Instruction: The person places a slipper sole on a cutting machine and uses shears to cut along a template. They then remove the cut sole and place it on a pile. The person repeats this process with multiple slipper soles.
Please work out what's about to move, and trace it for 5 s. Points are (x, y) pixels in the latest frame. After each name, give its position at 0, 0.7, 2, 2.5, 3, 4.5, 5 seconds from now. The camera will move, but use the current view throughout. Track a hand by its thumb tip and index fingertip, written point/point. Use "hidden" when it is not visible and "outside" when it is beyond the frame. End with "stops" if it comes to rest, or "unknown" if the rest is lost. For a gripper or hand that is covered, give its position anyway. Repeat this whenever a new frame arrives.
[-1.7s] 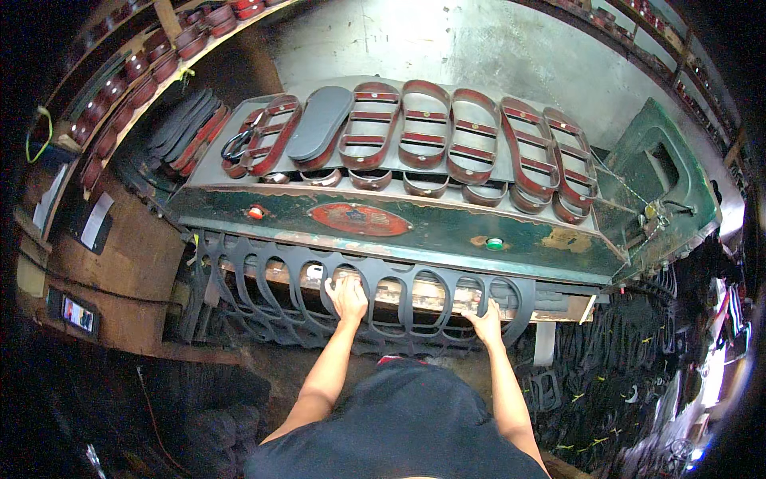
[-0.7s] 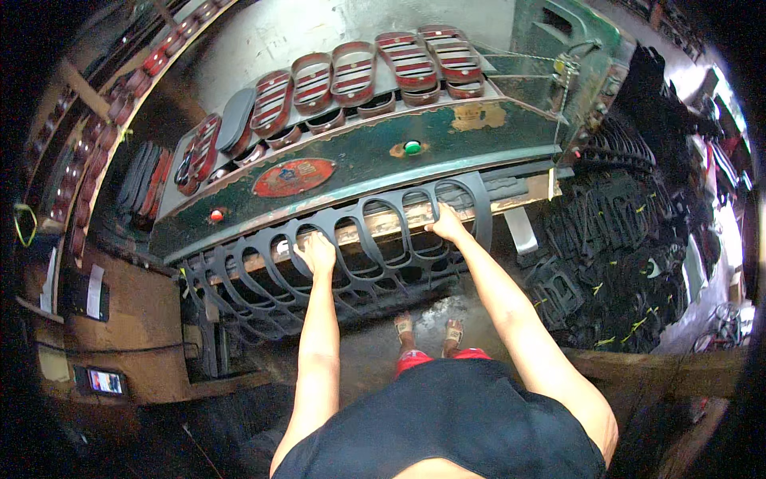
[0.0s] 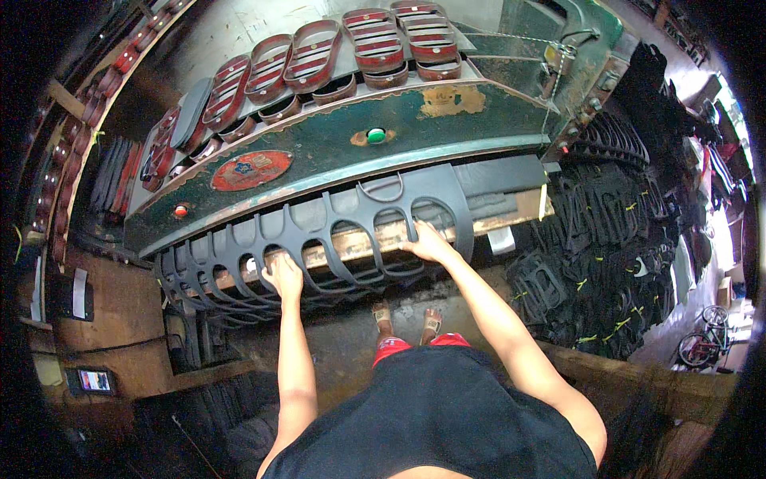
gray rubber sheet with cutouts: (321, 234) (330, 258) (330, 258) (330, 258) (330, 258) (330, 258) (349, 257)
red metal sole cutting die: (381, 187) (389, 233) (403, 246) (402, 256) (406, 258) (430, 226) (430, 226)
sliding wooden cutting board with gray mat: (359, 228) (373, 256) stops
gray rubber slipper sole: (381, 188) (389, 232) (405, 244) (403, 253) (409, 256) (283, 68) (283, 68)
left hand: (287, 257)/(283, 255) (362, 269)/(356, 260) (426, 294)/(416, 280) (409, 317)/(398, 312) (401, 311)/(383, 291) (434, 284)/(421, 260) (436, 285)/(424, 264)
right hand: (402, 248)/(407, 227) (399, 293)/(387, 265) (421, 255)/(416, 234) (407, 292)/(398, 250) (403, 297)/(404, 250) (452, 243)/(458, 200) (466, 285)/(487, 265)

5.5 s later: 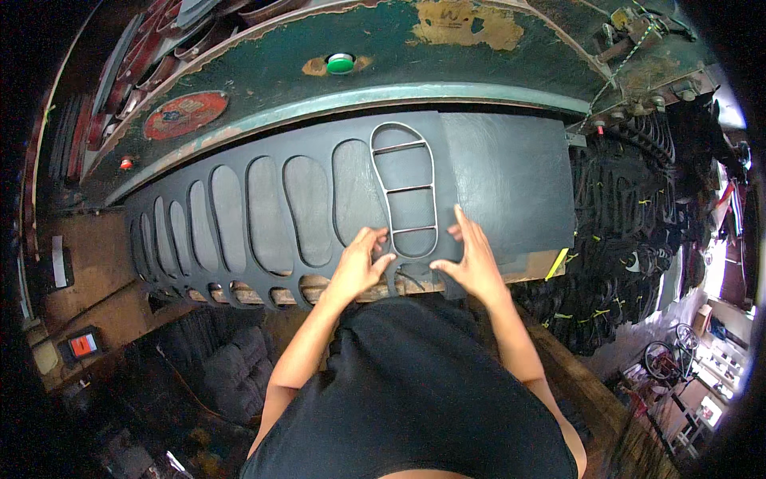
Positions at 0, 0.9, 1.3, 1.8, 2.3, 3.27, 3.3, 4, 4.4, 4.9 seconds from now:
gray rubber sheet with cutouts: (293, 216) (293, 216) (293, 216) (293, 216) (293, 216) (293, 216) (293, 216) (293, 216) (240, 180) (222, 197)
red metal sole cutting die: (405, 189) (409, 189) (408, 108) stops
sliding wooden cutting board with gray mat: (357, 206) (357, 206) (357, 206) (357, 206) (357, 206) (357, 206) (357, 206) (357, 206) (311, 167) (288, 174)
left hand: (392, 258)/(386, 233) (394, 249)/(390, 208) (332, 193)/(328, 162) (112, 195)/(118, 178) (105, 158)/(119, 139) (188, 203)/(190, 201) (195, 201)/(197, 201) (198, 195)/(196, 188) (193, 212)/(193, 207) (192, 216)/(194, 212)
right hand: (433, 269)/(458, 206) (437, 247)/(436, 192) (452, 167)/(445, 138) (280, 47)/(281, 3) (292, 26)/outside (307, 67)/(317, 25) (309, 82)/(322, 39) (352, 192)/(365, 155) (329, 208)/(338, 172) (339, 206)/(338, 184)

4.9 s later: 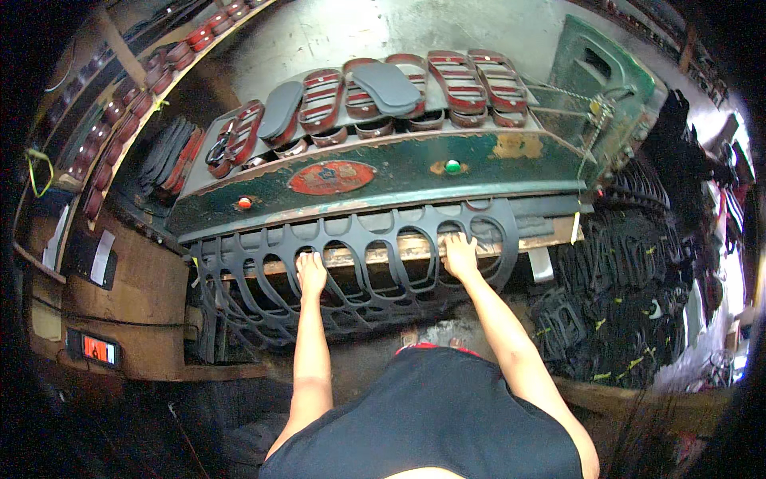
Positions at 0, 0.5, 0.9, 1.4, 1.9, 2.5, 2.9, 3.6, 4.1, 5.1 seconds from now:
gray rubber sheet with cutouts: (349, 245) (366, 244) (380, 254) (386, 276) (386, 276) (386, 276) (386, 276) (386, 276) (367, 291) (341, 292)
red metal sole cutting die: (476, 202) (476, 202) (476, 202) (485, 249) (516, 258) (516, 261) (521, 254) (561, 241) (555, 240) (538, 248)
sliding wooden cutting board with gray mat: (389, 245) (406, 245) (422, 255) (394, 287) stops
gray rubber slipper sole: hidden hidden (485, 213) (489, 243) (511, 246) (513, 244) (513, 241) (399, 85) stops
left hand: (318, 255)/(314, 256) (319, 252)/(315, 255) (324, 276)/(316, 276) (434, 279)/(426, 268) (491, 272)/(493, 264) (538, 269)/(527, 230) (535, 257)/(519, 241) (422, 133)/(426, 132) (301, 318)/(292, 318) (314, 375)/(313, 380)
right hand: (446, 258)/(447, 242) (446, 259)/(449, 242) (456, 280)/(457, 266) (488, 284)/(491, 265) (545, 248)/(531, 241) (535, 250)/(523, 246) (523, 258)/(533, 258) (565, 253)/(563, 254) (553, 265)/(551, 259) (439, 331)/(450, 325)

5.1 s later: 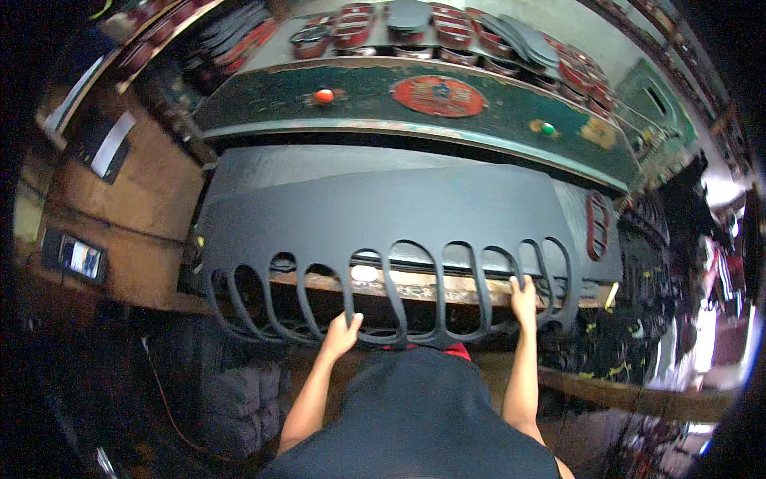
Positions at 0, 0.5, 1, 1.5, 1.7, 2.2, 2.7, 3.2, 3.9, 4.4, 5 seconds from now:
gray rubber sheet with cutouts: (389, 228) (409, 238) (389, 218) (381, 207) (384, 223) (391, 235) (386, 227) (368, 229) (370, 217) stops
black-handled shears: (310, 35) (310, 35) (310, 35) (310, 35) (310, 35) (316, 29) (275, 86) (251, 250) (238, 215) (219, 240) (262, 233)
left hand: (361, 315)/(354, 323) (343, 289)/(352, 291) (369, 260)/(368, 267) (370, 262)/(365, 265) (361, 239)/(352, 236) (317, 29)/(309, 24) (294, 84)/(270, 56) (254, 234)/(259, 230) (241, 196)/(250, 200) (218, 215)/(225, 218) (261, 215)/(276, 213)
right hand: (513, 278)/(520, 275) (511, 313)/(511, 317) (517, 306)/(534, 304) (379, 219)/(381, 208) (333, 173)/(338, 157) (322, 156)/(331, 143) (317, 138)/(327, 143) (333, 137)/(342, 149) (336, 130)/(350, 141) stops

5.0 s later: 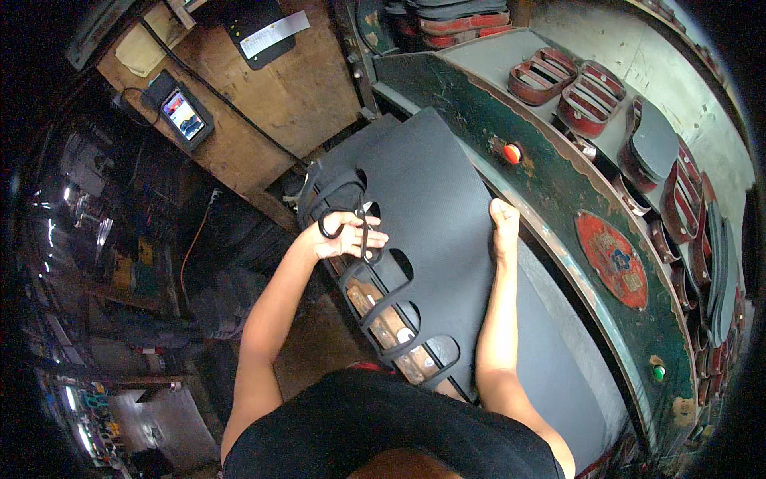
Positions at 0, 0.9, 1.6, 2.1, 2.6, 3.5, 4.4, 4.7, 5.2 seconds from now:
gray rubber sheet with cutouts: (461, 287) (466, 280) (474, 275) (467, 272) (472, 273) (506, 288) (501, 329) (524, 347) (545, 377)
black-handled shears: (357, 225) (378, 299) (364, 277) (392, 334) (382, 316) (409, 302) (423, 311) (444, 320) (462, 347)
left hand: (362, 217)/(380, 222) (384, 302)/(400, 291) (379, 267)/(388, 273) (409, 333)/(416, 327) (398, 313)/(405, 310) (405, 295)/(423, 294) (417, 318)/(429, 322) (437, 328)/(441, 336) (462, 361)/(459, 361)
right hand: (492, 201)/(498, 219) (492, 195)/(495, 212) (498, 194)/(501, 211) (494, 189)/(484, 195) (499, 186)/(491, 198) (540, 182)/(524, 195) (456, 355)/(469, 363) (466, 370)/(473, 375) (467, 388)/(477, 389)

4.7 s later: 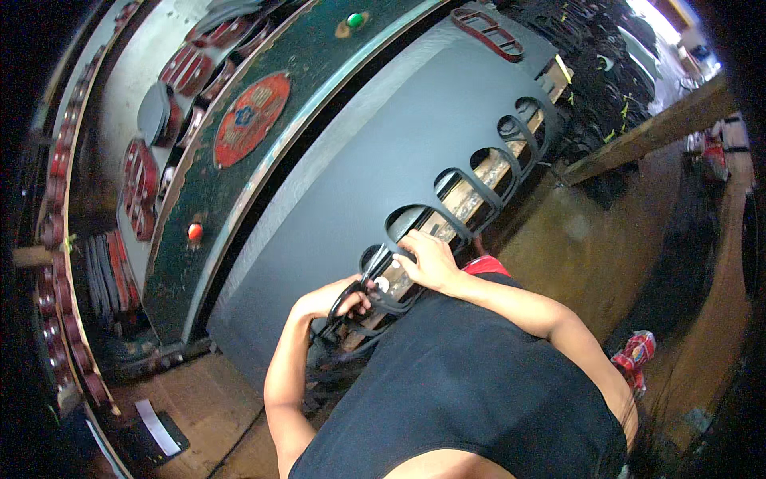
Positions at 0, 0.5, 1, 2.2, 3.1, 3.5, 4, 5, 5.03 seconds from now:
gray rubber sheet with cutouts: (365, 204) (394, 169) (401, 162) (448, 133) (465, 122) (480, 109) (474, 103) (495, 97) (498, 95)
black-handled shears: (359, 287) (383, 264) (402, 248) (465, 197) (488, 181) (508, 159) (515, 139) (548, 121) (548, 119)
left hand: (362, 297)/(375, 288) (390, 265)/(397, 263) (410, 257)/(419, 243) (473, 202)/(478, 197) (493, 189)/(497, 182) (519, 159)/(518, 160) (528, 142)/(524, 144) (558, 126)/(555, 124) (558, 122)/(555, 120)
right hand: (399, 258)/(406, 248) (417, 253)/(420, 239) (460, 211)/(464, 204) (499, 180)/(503, 167) (530, 150)/(535, 143) (540, 142)/(541, 137) (543, 129)/(549, 120) (565, 98)/(570, 89) (567, 97)/(571, 88)

